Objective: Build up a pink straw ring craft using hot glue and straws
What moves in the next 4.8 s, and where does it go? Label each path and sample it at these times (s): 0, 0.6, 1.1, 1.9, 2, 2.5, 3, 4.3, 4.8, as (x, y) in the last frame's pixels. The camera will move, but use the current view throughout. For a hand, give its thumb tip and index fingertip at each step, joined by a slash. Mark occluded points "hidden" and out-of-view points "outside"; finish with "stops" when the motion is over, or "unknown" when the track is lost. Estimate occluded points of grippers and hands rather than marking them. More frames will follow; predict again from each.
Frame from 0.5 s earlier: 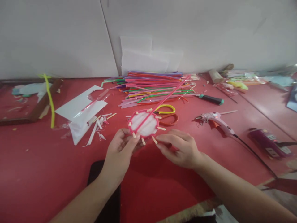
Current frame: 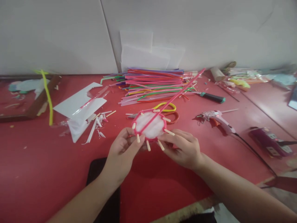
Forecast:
pink ring craft with white base and sticks: (150, 125) (132, 114) (120, 112) (125, 112) (127, 113) (129, 114) (134, 117) (128, 116) (134, 119)
black and teal utility knife: (212, 97) (212, 97) (212, 97) (216, 96) (222, 88) (275, 97) (204, 126) (192, 97) (199, 98)
small wooden stick: (111, 113) (111, 113) (111, 113) (111, 113) (111, 113) (111, 113) (111, 113) (111, 113) (127, 112)
left hand: (145, 134)/(140, 134) (131, 125)/(124, 128) (121, 124)/(116, 125) (126, 123)/(118, 126) (127, 124)/(118, 126) (130, 125)/(121, 129) (133, 126)/(126, 130) (127, 125)/(121, 128) (129, 129)/(125, 124)
right hand: (162, 140)/(159, 141) (166, 129)/(170, 135) (169, 122)/(169, 127) (212, 74)/(211, 72) (226, 67)/(221, 69) outside/(233, 81) (191, 128)/(186, 122) (186, 88)/(183, 87) unknown

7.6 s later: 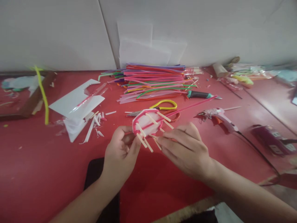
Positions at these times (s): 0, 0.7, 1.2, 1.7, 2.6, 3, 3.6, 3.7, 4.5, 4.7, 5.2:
pink ring craft with white base and sticks: (148, 123) (147, 122) (145, 122) (143, 121) (121, 110) (128, 109) (163, 155) (163, 156) (160, 141) (154, 131) (150, 132)
small wooden stick: (154, 137) (155, 135) (156, 134) (154, 134) (163, 123) (170, 112) (108, 107) (103, 110) (108, 114) stops
left hand: (144, 136)/(135, 133) (144, 134)/(136, 132) (142, 131)/(135, 133) (139, 130)/(132, 130) (120, 123)/(121, 121) (128, 123)/(125, 124) (150, 162)/(157, 147) (150, 162)/(157, 147) (150, 148)/(151, 138) (149, 138)/(146, 133) (145, 134)/(142, 132)
right hand: (162, 143)/(157, 143) (162, 143)/(158, 141) (162, 141)/(159, 140) (163, 140)/(160, 142) (169, 117)/(168, 129) (175, 109)/(178, 120) (114, 102)/(116, 104) (107, 106)/(108, 109) (128, 104)/(123, 105) (176, 101)/(170, 99) (162, 135)/(158, 138)

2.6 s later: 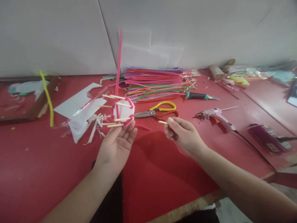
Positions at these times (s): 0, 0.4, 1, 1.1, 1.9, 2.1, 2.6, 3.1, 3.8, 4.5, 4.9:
pink ring craft with white base and sticks: (123, 111) (130, 110) (163, 152) (164, 153) (160, 140) (155, 131) (150, 132) (149, 132) (153, 135) (158, 136) (158, 136)
small wooden stick: (163, 123) (169, 113) (110, 109) (105, 112) (110, 116) stops
pink hot glue gun: (215, 116) (215, 116) (215, 116) (215, 116) (215, 116) (215, 116) (215, 116) (215, 116) (215, 116) (228, 106) (256, 162)
left hand: (122, 124)/(123, 122) (130, 124)/(127, 124) (151, 158)/(157, 145) (152, 158)/(157, 145) (151, 146)/(152, 138) (149, 137)/(147, 134) (146, 134)/(143, 132) (147, 136)/(144, 131) (146, 140)/(146, 134) (153, 141)/(148, 132) (152, 142)/(147, 135)
right hand: (168, 118)/(167, 129) (174, 109)/(177, 120) (116, 104)/(118, 106) (109, 108)/(110, 111) (130, 106)/(125, 107) (175, 102)/(169, 100) (162, 134)/(158, 137) (151, 132)/(154, 136) (215, 107)/(206, 107) (221, 116)/(229, 112) (233, 168)/(223, 156)

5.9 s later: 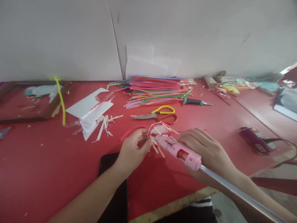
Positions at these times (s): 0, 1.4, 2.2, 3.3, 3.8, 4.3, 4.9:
pink hot glue gun: (179, 151) (180, 146) (181, 148) (183, 146) (187, 148) (232, 103) (205, 113)
left hand: (153, 140)/(152, 134) (154, 139)/(154, 134) (155, 140)/(154, 135) (155, 140)/(154, 137) (155, 141)/(154, 140) (155, 138)/(150, 138) (152, 137)/(148, 132)
right hand: (187, 150)/(178, 148) (188, 145)/(186, 151) (188, 142)/(187, 149) (192, 142)/(191, 148) (191, 145)/(186, 144) (223, 111)/(224, 116) (207, 112)/(207, 114)

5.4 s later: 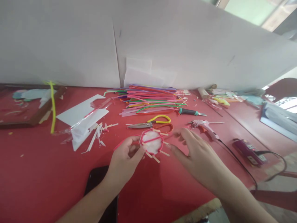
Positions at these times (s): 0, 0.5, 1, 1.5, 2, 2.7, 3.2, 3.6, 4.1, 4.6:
pink ring craft with white base and sticks: (151, 141) (151, 142) (152, 142) (150, 141) (152, 141) (153, 141) (154, 143) (155, 144) stops
left hand: (146, 146)/(142, 141) (146, 147)/(143, 143) (147, 147)/(143, 144) (147, 148)/(143, 145) (148, 149)/(145, 146) (149, 149)/(145, 145) (150, 152)/(148, 147) (151, 153)/(148, 142) (149, 151)/(151, 147) (150, 149)/(150, 148)
right hand: (172, 141)/(172, 135) (171, 143)/(174, 143) (163, 148)/(159, 151) (156, 141)/(153, 146) (156, 141)/(153, 146) (153, 141)/(152, 144) (152, 143)/(155, 146) (158, 144)/(156, 149) (157, 148)/(155, 151) (157, 146)/(154, 148)

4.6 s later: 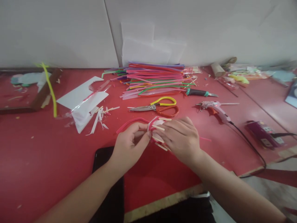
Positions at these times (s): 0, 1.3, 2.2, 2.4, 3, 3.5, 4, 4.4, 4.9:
left hand: (152, 132)/(152, 131) (152, 134)/(151, 131) (152, 135)/(150, 135) (151, 133)/(151, 132) (153, 135)/(153, 124) (153, 136)/(152, 124) (155, 136)/(156, 126) (156, 136)/(156, 126) (152, 133)/(152, 123)
right hand: (159, 129)/(156, 131) (157, 129)/(156, 135) (158, 129)/(156, 130) (161, 127)/(158, 129) (159, 128)/(156, 130) (162, 128)/(161, 130) (160, 126)/(161, 126) (162, 128)/(161, 129) (162, 128)/(159, 125)

